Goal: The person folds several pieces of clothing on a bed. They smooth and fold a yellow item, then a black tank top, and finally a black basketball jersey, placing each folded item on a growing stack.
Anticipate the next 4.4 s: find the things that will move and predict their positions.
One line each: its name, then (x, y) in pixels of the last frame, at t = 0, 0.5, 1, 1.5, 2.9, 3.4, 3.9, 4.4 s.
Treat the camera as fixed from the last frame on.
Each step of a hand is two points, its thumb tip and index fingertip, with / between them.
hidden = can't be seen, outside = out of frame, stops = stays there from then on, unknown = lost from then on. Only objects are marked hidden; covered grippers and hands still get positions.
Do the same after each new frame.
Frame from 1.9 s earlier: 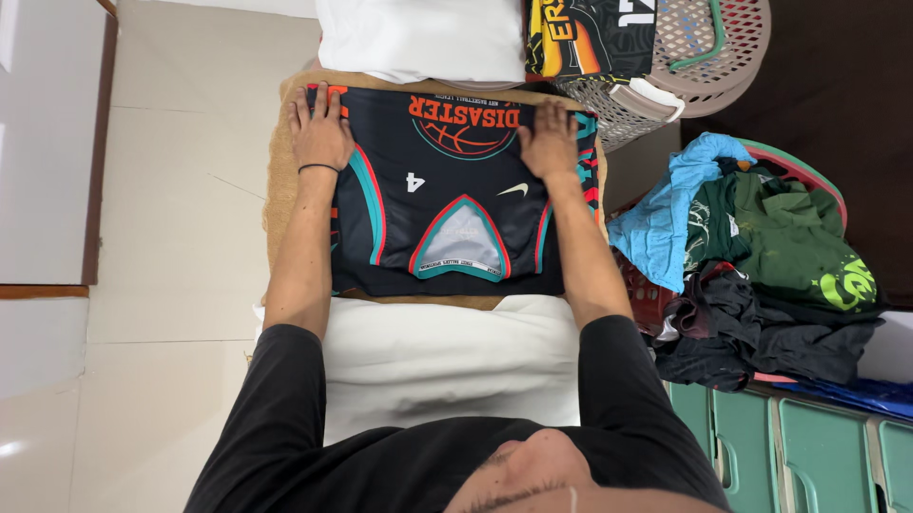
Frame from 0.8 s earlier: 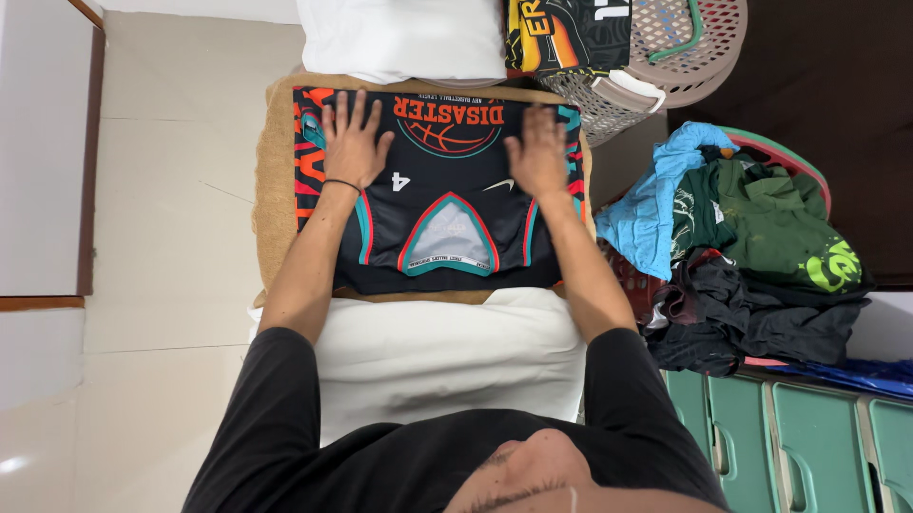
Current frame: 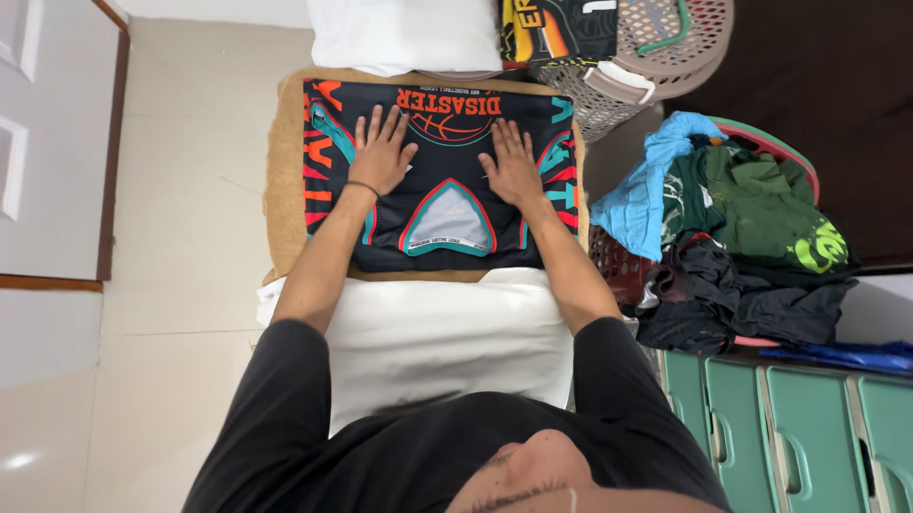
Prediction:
left hand: (418, 150)/(409, 118) (445, 217)/(436, 183) (336, 221)/(314, 202) (335, 248)/(319, 227) (392, 233)/(383, 225) (427, 217)/(416, 179) (429, 216)/(416, 180) (428, 208)/(414, 172)
right hand: (481, 157)/(495, 125) (465, 196)/(474, 163) (555, 218)/(571, 211) (560, 243)/(567, 245) (508, 241)/(508, 235) (460, 198)/(474, 163) stops

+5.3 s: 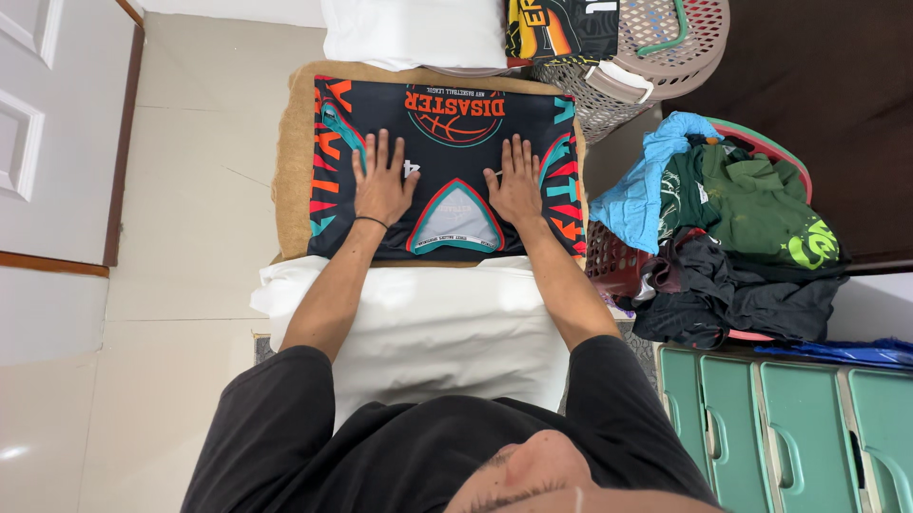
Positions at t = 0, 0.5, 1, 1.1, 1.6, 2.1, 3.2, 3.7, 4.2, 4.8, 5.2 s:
black basketball jersey with orange and teal print: (448, 171) (448, 171) (445, 172) (447, 172) (444, 169) (442, 182) (445, 194) (588, 95) (444, 122) (424, 159) (428, 153)
left hand: (415, 176)/(397, 142) (385, 141)/(367, 121) (336, 87)/(306, 86) (336, 87)/(311, 89) (326, 83)/(315, 90) (421, 116)/(412, 119) (438, 150)/(445, 131) (500, 138)/(497, 112) (387, 171)/(381, 149) (342, 192)/(319, 193) (346, 200)/(333, 187)
right hand: (488, 172)/(508, 143) (520, 141)/(533, 125) (554, 108)/(581, 103) (557, 107)/(576, 106) (561, 107)/(578, 101) (466, 123)/(480, 104) (518, 94)/(510, 70) (698, 37)/(716, 12) (417, 14)/(414, 6) (499, 155)/(502, 154) (510, 170)/(522, 159)

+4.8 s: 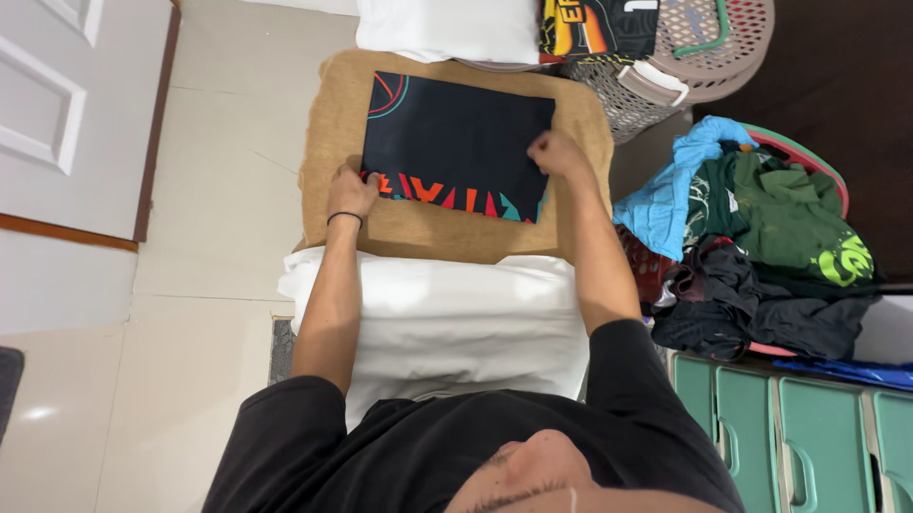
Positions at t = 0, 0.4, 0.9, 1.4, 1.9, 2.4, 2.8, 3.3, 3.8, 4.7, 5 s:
left hand: (375, 175)/(352, 174) (378, 183)/(366, 169) (376, 174)/(371, 173) (379, 172)/(371, 175) (380, 174)/(372, 175) (379, 174)/(372, 176) (379, 174)/(372, 176) (377, 184)/(374, 179) (379, 188)/(375, 190) (412, 118)/(394, 87) (424, 126)/(411, 95)
right hand: (532, 147)/(535, 145) (542, 163)/(555, 152) (546, 176)/(552, 182) (563, 143)/(567, 138) (555, 153)/(557, 146) (551, 156)/(553, 147) (550, 164)/(552, 157) (549, 202)/(557, 195) (560, 205)/(562, 199) (517, 112)/(536, 85) (502, 113)/(517, 84)

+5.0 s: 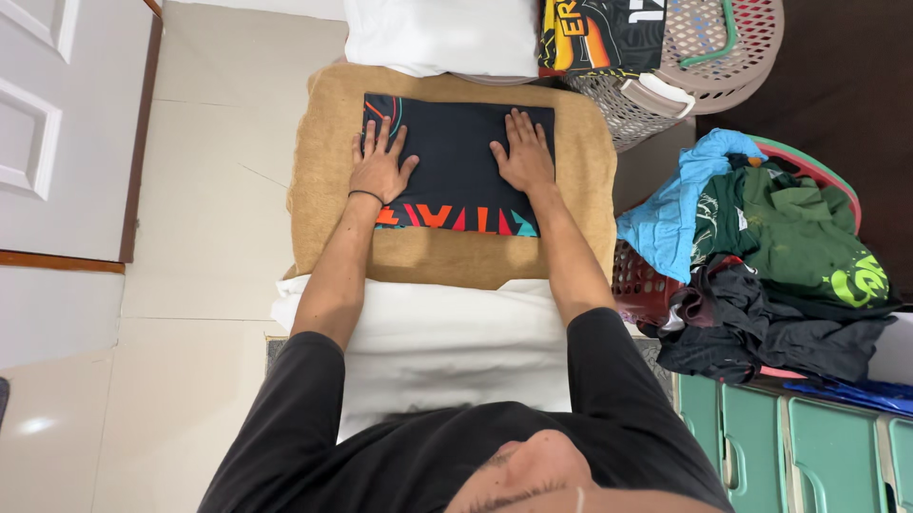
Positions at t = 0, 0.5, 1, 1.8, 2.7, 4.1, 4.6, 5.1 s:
black basketball jersey with orange and teal print: (456, 164) (456, 164) (456, 164) (456, 164) (456, 164) (493, 161) stops
left hand: (416, 157)/(403, 126) (418, 153)/(408, 121) (425, 125)/(420, 99) (414, 116)/(405, 90) (381, 198)/(360, 167) (519, 185)/(518, 180) (462, 180)/(446, 166) (468, 188)/(451, 192)
right hand: (494, 143)/(510, 114) (490, 133)/(511, 104) (478, 119)/(498, 90) (501, 121)/(518, 96) (448, 205)/(455, 168) (537, 158)/(547, 149) (527, 167)/(539, 155) (534, 167)/(548, 170)

